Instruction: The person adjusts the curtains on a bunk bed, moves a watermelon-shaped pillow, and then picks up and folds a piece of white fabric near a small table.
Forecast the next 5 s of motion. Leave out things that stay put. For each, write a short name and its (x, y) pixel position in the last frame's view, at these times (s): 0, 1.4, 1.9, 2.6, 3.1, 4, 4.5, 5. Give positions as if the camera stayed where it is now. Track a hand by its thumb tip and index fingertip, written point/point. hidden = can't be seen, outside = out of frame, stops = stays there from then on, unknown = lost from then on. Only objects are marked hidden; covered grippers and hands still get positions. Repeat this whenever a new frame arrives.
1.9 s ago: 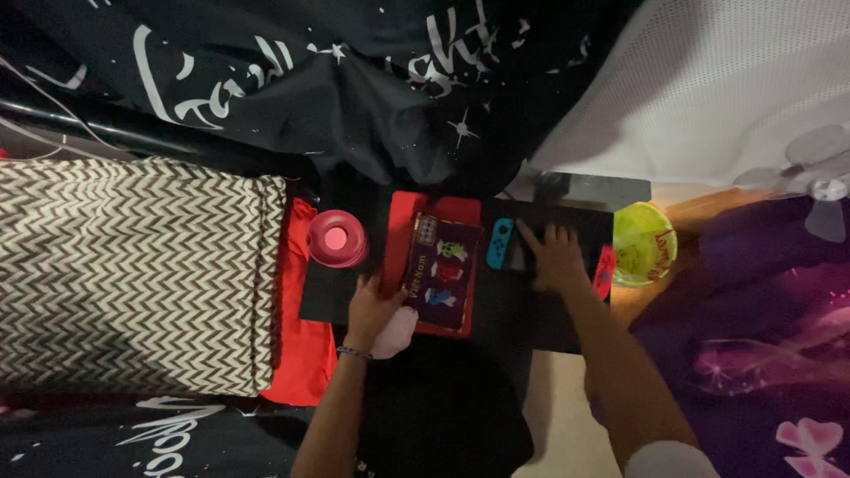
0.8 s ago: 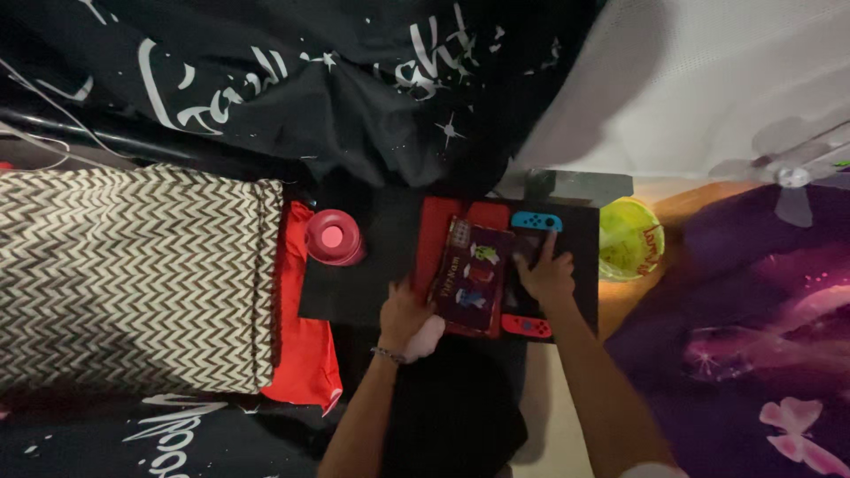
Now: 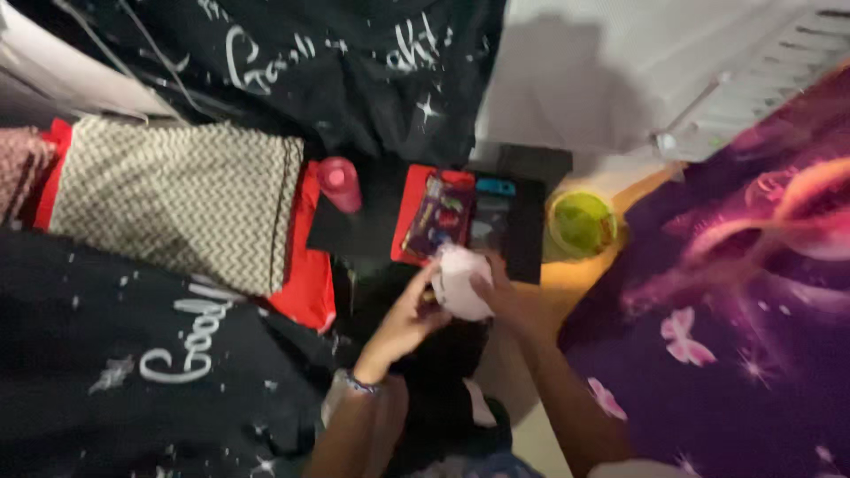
pale pink and gray sock: (462, 281) outside outside outside outside outside outside outside
beige bra: (379, 418) (379, 418) (379, 418) (379, 418) (379, 418) (379, 418) (379, 418) (310, 467)
left hand: (448, 321)/(441, 265) outside outside outside outside outside outside outside
right hand: (475, 282)/(475, 260) outside outside outside outside outside outside outside

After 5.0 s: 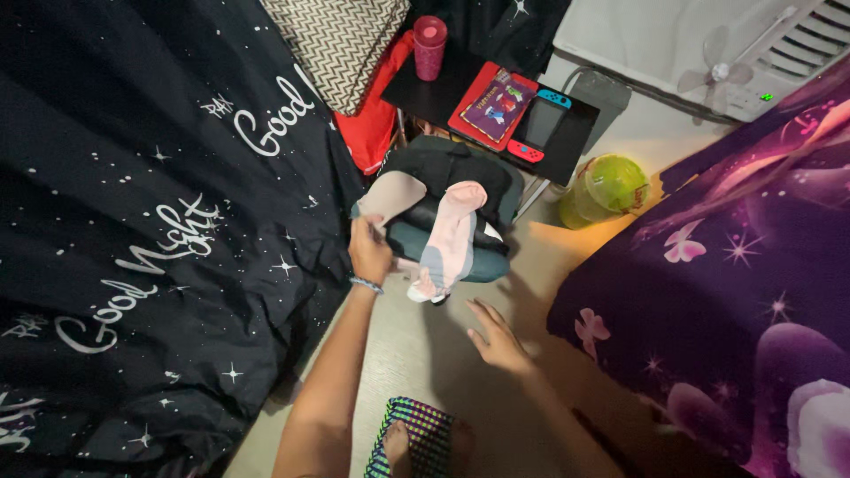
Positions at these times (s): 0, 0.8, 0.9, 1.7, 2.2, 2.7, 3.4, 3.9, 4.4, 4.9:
beige bra: (388, 206) (415, 228) (418, 218) (406, 231) stops
left hand: (377, 236)/(379, 215) (387, 259)/(399, 219) (387, 256)/(396, 219) (367, 377)/(330, 325) outside/(192, 473) outside/(233, 468) outside/(276, 461) outside/(282, 457) outside/(328, 434) (515, 366)/(503, 363)
right hand: (472, 331)/(470, 301) (473, 348)/(468, 329) (470, 354)/(466, 334) (396, 346)/(397, 304) (311, 460)/(268, 428) (338, 477)/(323, 434) (371, 471)/(362, 426) (375, 459)/(360, 421) (401, 445)/(394, 401) (561, 346)/(575, 347)

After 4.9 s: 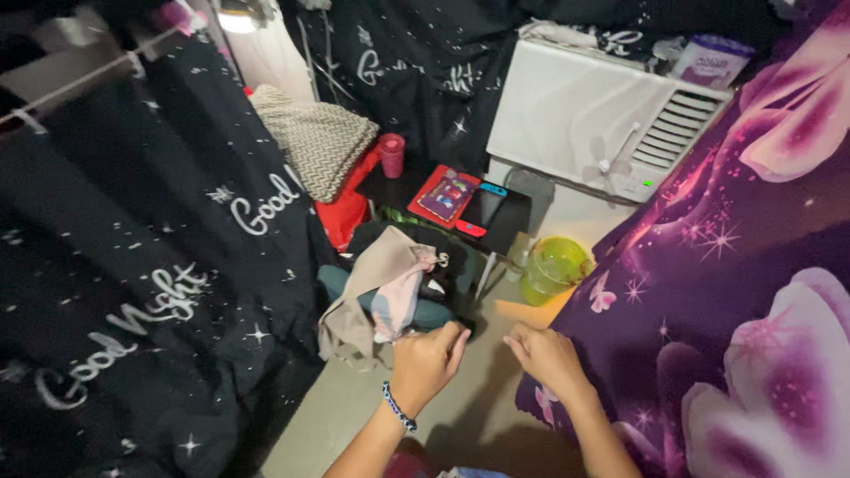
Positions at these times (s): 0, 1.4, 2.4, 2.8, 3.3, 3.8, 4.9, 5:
black Good Night curtain: (425, 66) (491, 35) (487, 52) (484, 54) (484, 82) (487, 49) (476, 81) (473, 80)
left hand: (466, 332)/(458, 332) (475, 191)/(469, 196) (480, 203)/(481, 201) (483, 212)/(482, 208) (483, 212)/(481, 208) (486, 217)/(485, 212) (481, 235)/(480, 241) (472, 228)/(473, 230)
right hand: (508, 340)/(520, 343) (474, 138)/(471, 119) (462, 127)/(485, 130) (459, 124)/(480, 134) (487, 155)/(493, 158) (469, 133)/(458, 130) (470, 157)/(469, 150) (470, 160)/(469, 154)

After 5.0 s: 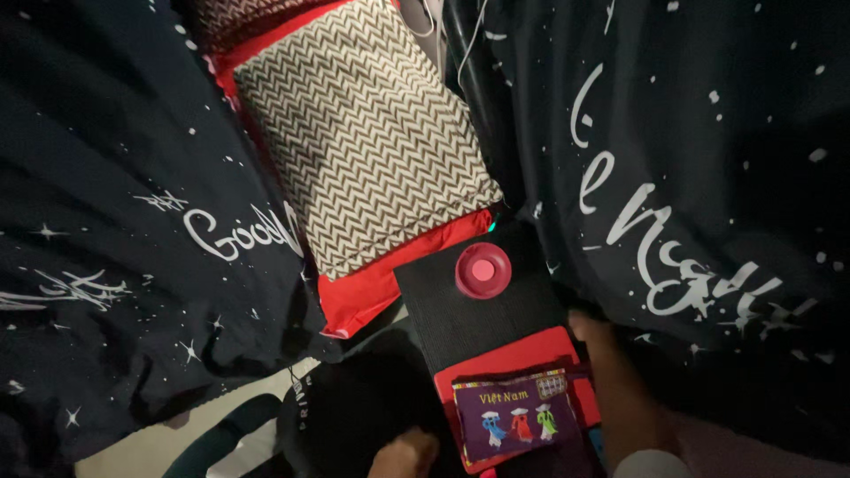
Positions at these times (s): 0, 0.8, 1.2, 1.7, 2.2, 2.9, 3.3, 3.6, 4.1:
black Good Night curtain: (677, 206) (659, 201) (659, 201) (659, 201) (692, 194) (690, 172) (653, 189) (665, 206) (667, 217)
small black table: (505, 374) (488, 367) (493, 357) (491, 370) (471, 376) stops
left hand: (428, 452)/(431, 450) (416, 333)/(410, 325) (420, 336)/(413, 332) (418, 352)/(409, 349) (402, 395)/(404, 372) (393, 408)/(396, 388) (395, 416)/(403, 399) (380, 423)/(388, 403) (395, 440)/(402, 418)
right hand: (563, 301)/(576, 284) (539, 243)/(553, 239) (545, 250)/(559, 232) (522, 281)/(522, 271) (556, 278)/(580, 243) (614, 346)/(682, 361) (581, 322)/(648, 322) (570, 353)/(569, 324) (579, 355)/(585, 340)

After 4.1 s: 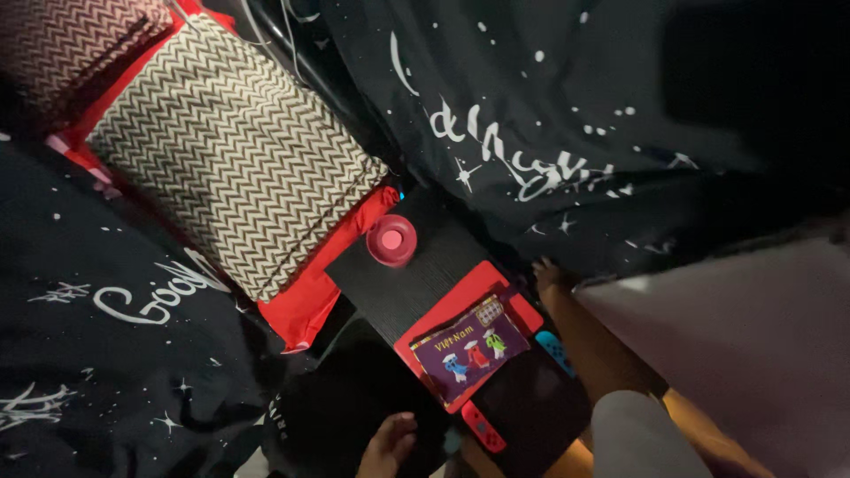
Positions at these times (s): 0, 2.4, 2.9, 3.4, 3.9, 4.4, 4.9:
black Good Night curtain: (558, 126) (560, 95) (519, 58) (495, 77) (523, 67) stops
right hand: (540, 279)/(539, 264) (770, 44)/outside outside outside (413, 456)/(345, 403) outside/(428, 471) outside

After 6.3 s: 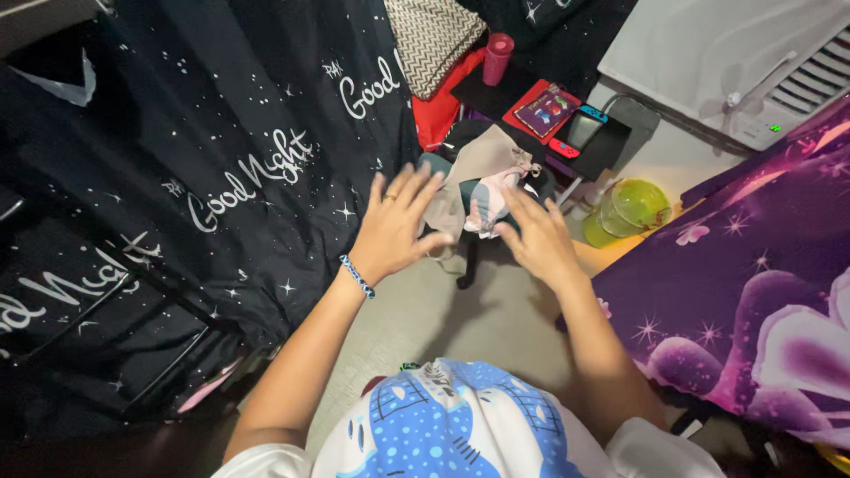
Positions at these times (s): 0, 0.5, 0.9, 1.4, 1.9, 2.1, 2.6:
left hand: (446, 234)/(432, 192) (377, 186)/(414, 211) (373, 184)/(410, 207) (389, 200)/(412, 222) (396, 204)/(418, 226) (390, 202)/(411, 224) (433, 234)/(400, 188)
right hand: (499, 227)/(508, 190) (552, 196)/(507, 217) (540, 192)/(498, 212) (530, 205)/(488, 220) (527, 213)/(485, 227) (519, 216)/(478, 229) (500, 229)/(497, 203)

